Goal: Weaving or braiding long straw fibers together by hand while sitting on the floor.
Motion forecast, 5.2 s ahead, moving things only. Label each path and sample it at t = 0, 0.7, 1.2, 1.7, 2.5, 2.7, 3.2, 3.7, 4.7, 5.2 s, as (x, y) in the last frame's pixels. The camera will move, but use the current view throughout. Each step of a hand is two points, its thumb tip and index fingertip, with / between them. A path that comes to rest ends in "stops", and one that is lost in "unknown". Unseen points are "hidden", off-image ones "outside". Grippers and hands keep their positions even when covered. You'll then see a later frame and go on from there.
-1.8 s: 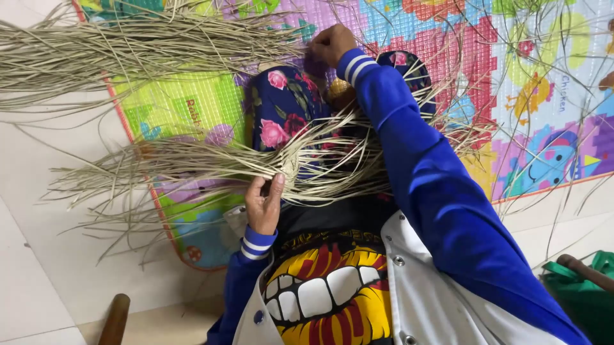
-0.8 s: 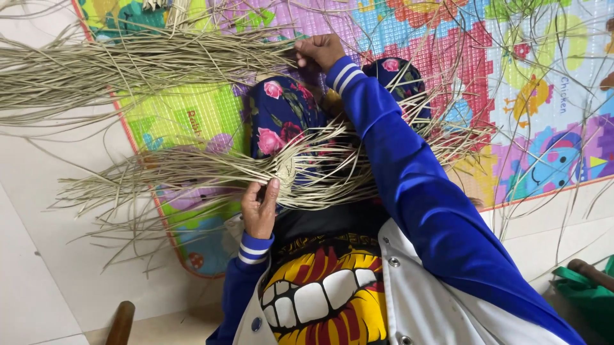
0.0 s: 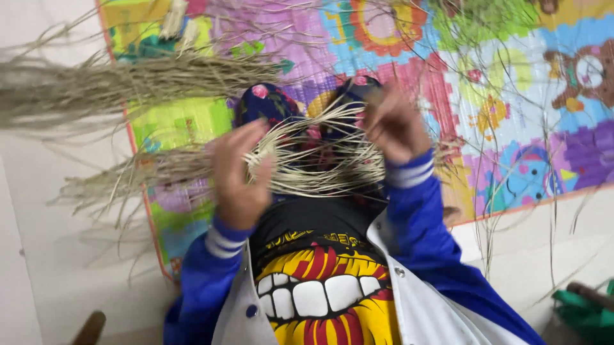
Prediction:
single long straw strand: (321, 117) (381, 147) (275, 143) (266, 158) (263, 129) (232, 124) (215, 164) (204, 157) (242, 129) (282, 119)
left hand: (273, 152)/(265, 128) (305, 139)/(314, 137) (275, 145)/(281, 154) (253, 181)/(268, 189) (130, 208)/(135, 202) (226, 170)/(237, 171) (88, 252)/(79, 243) (57, 195)/(22, 186) (256, 160)/(267, 153) (259, 191)/(265, 184)
right hand: (394, 96)/(377, 99) outside (290, 135)/(266, 138) (279, 130)/(273, 124) (374, 55)/(375, 51) (269, 133)/(260, 126) (293, 103)/(292, 110) (314, 112)/(309, 122) (261, 153)/(247, 153) (308, 68)/(301, 59)

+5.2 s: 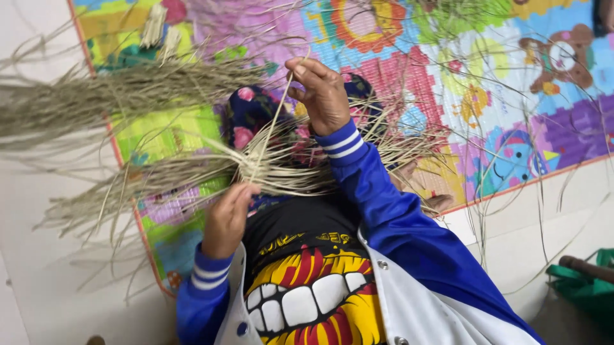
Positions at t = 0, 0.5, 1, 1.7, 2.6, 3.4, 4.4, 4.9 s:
single long straw strand: (273, 123) (275, 122) (277, 109) (240, 156) (209, 146) (188, 136) (200, 153) (204, 151)
left hand: (250, 195)/(257, 187) (212, 220)/(223, 216) (155, 231)/(162, 228) (233, 156)/(238, 144) (131, 145)/(131, 134) (219, 148)/(221, 136) (182, 151)/(183, 144) (178, 154)/(180, 148)
right hand: (299, 71)/(293, 62) (336, 40)/(334, 32) (357, 42)/(358, 34) (240, 165)/(245, 180) (322, 156)/(329, 165) (226, 154)/(225, 146) (251, 162)/(249, 159) (272, 150)/(271, 149)

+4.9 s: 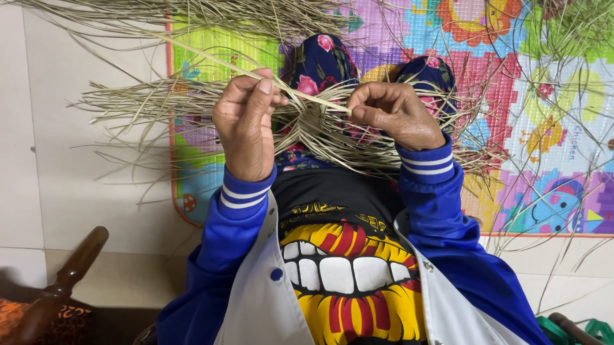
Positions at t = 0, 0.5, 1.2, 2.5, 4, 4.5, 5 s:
single long straw strand: (288, 89) (293, 92) (310, 101) (281, 87) (269, 125) (272, 127) (379, 90)
left hand: (266, 82)/(268, 77) (279, 88)/(281, 88) (282, 90)/(288, 84) (286, 91)/(285, 91) (135, 46)/(137, 52) (62, 49)/(66, 50) (60, 63)/(50, 57)
right hand: (353, 113)/(350, 112) (349, 113)/(347, 107) (369, 134)/(372, 135) (303, 128)/(310, 139) (395, 201)/(393, 199) (449, 192)/(445, 194) (423, 150)/(421, 154)

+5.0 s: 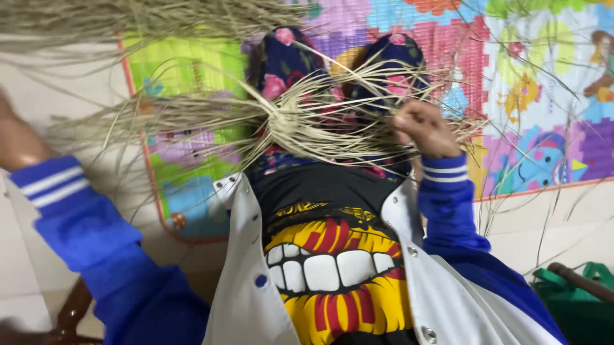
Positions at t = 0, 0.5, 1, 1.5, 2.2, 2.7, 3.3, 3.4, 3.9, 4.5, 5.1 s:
single long straw strand: (341, 67) (240, 70) (215, 113) (204, 89) (259, 185) (259, 106) (206, 88) (219, 94) (227, 97) (213, 86) (202, 78)
left hand: (4, 94)/outside (302, 128)/(305, 121) (255, 139)/(255, 142) (233, 111)/(230, 112) (70, 117)/(60, 118) (47, 130)/(46, 124) (273, 131)/(271, 125) (273, 129)/(271, 123) (272, 131)/(268, 128) (249, 115)/(245, 113) (216, 87)/(208, 85)
right hand: (394, 121)/(393, 125) (319, 132)/(320, 144) (284, 162)/(292, 176) (285, 166)/(292, 180) (293, 202)/(299, 206) (310, 139)/(300, 149) (279, 130)/(272, 124) (278, 131)/(271, 123) (279, 136)/(281, 131) (272, 148)/(274, 143) (258, 158)/(260, 153)

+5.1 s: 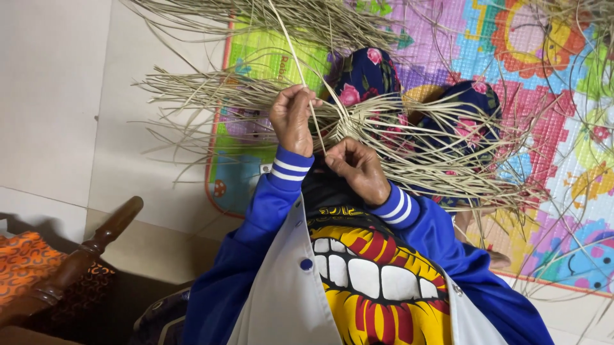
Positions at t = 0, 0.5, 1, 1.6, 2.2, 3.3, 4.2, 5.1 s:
single long straw strand: (302, 79) (275, 93) (288, 93) (308, 98) (309, 99) (320, 110) (273, 133) (365, 136)
left hand: (308, 90)/(303, 86) (252, 55)/(248, 54) (239, 45)/(254, 34) (336, 136)/(342, 126) (338, 132)/(335, 132) (331, 125)/(330, 130) (168, 58)/(169, 63) (360, 145)/(349, 155)
right hand: (323, 162)/(326, 158) (334, 182)/(335, 180) (354, 179)/(352, 177) (357, 152)/(348, 152) (342, 148)/(344, 148) (339, 160)/(338, 159) (372, 203)/(369, 205) (381, 120)/(383, 118)

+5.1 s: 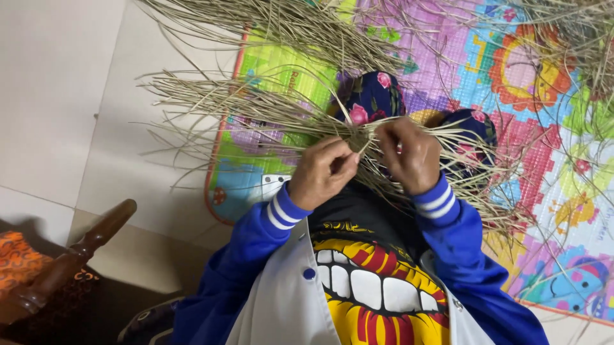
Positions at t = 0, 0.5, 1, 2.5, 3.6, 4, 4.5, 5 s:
single long straw strand: (365, 147) (316, 122) (299, 123) (372, 69) (378, 63) stops
partly woven straw piece: (358, 139) (358, 139) (358, 139) (358, 139) (373, 151) stops
left hand: (360, 156)/(349, 165) (138, 159)/(144, 175) (120, 59)/(123, 18) unknown
right hand: (380, 132)/(382, 130) (441, 105)/(440, 107) (416, 128)/(418, 129) (409, 88)/(402, 82) (382, 94)/(382, 86) (402, 92)/(403, 90) (388, 89)/(389, 81) (388, 84)/(388, 82)

